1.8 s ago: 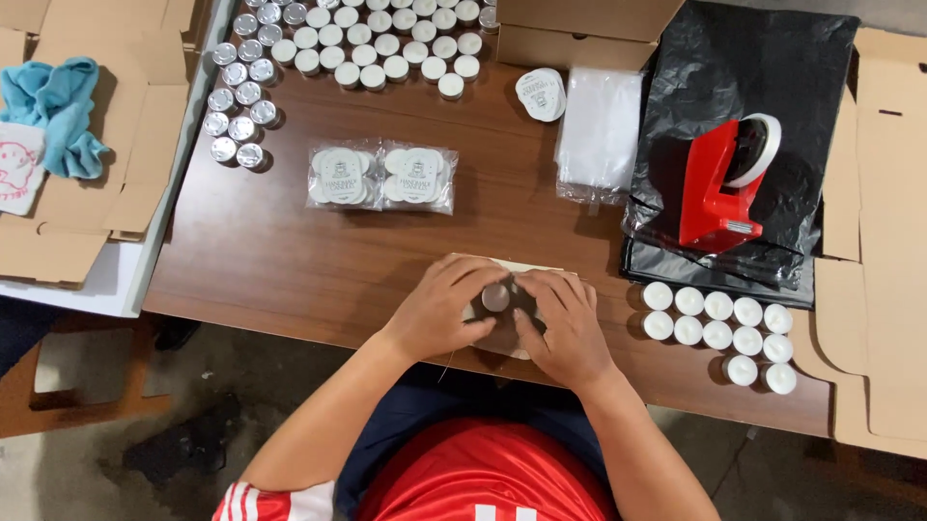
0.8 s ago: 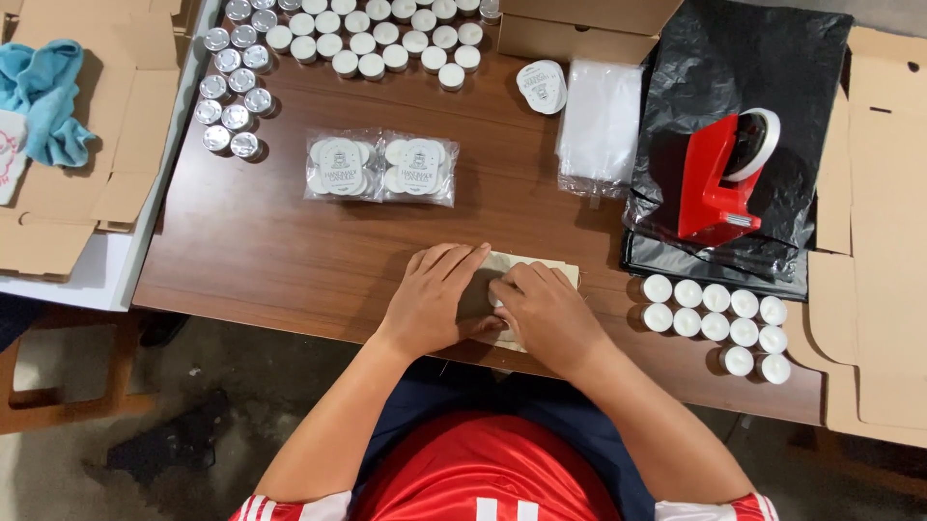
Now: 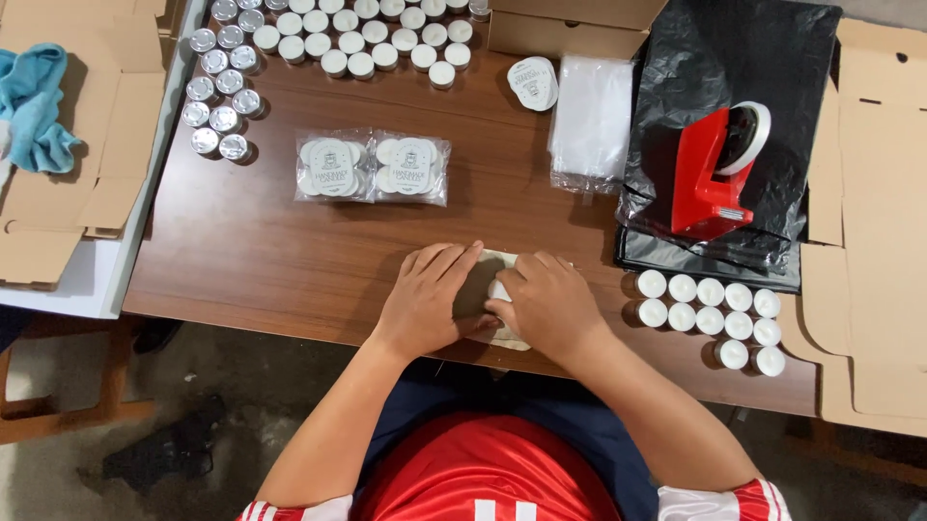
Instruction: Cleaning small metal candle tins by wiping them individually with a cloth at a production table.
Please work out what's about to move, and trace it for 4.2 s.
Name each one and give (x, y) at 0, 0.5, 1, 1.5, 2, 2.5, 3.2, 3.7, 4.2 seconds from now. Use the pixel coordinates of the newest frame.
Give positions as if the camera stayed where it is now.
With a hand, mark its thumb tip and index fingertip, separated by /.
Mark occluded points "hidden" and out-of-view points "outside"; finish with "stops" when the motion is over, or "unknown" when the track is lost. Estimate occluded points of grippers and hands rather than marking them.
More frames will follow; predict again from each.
left hand: (491, 323)/(481, 248) (494, 324)/(479, 247) (490, 319)/(481, 247) (490, 323)/(480, 248) (493, 321)/(483, 248) (488, 320)/(483, 268) stops
right hand: (490, 301)/(508, 279) (500, 311)/(500, 296) (496, 295)/(501, 273) (498, 286)/(499, 269) (497, 286)/(499, 261) (488, 308)/(490, 278) (489, 303)/(494, 278) (490, 300)/(496, 272) (487, 302)/(500, 266)

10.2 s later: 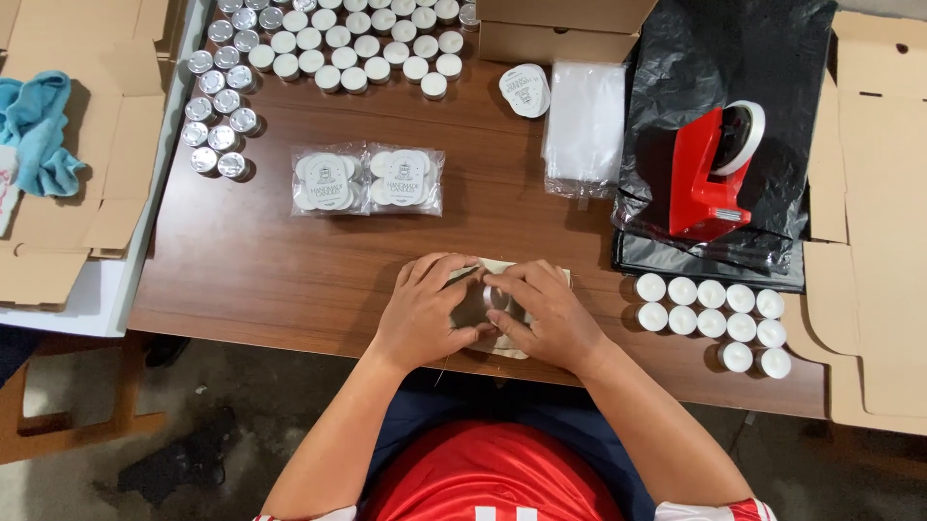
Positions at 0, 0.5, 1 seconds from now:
right hand: (491, 312)/(485, 282) (497, 307)/(487, 288) (505, 291)/(503, 267)

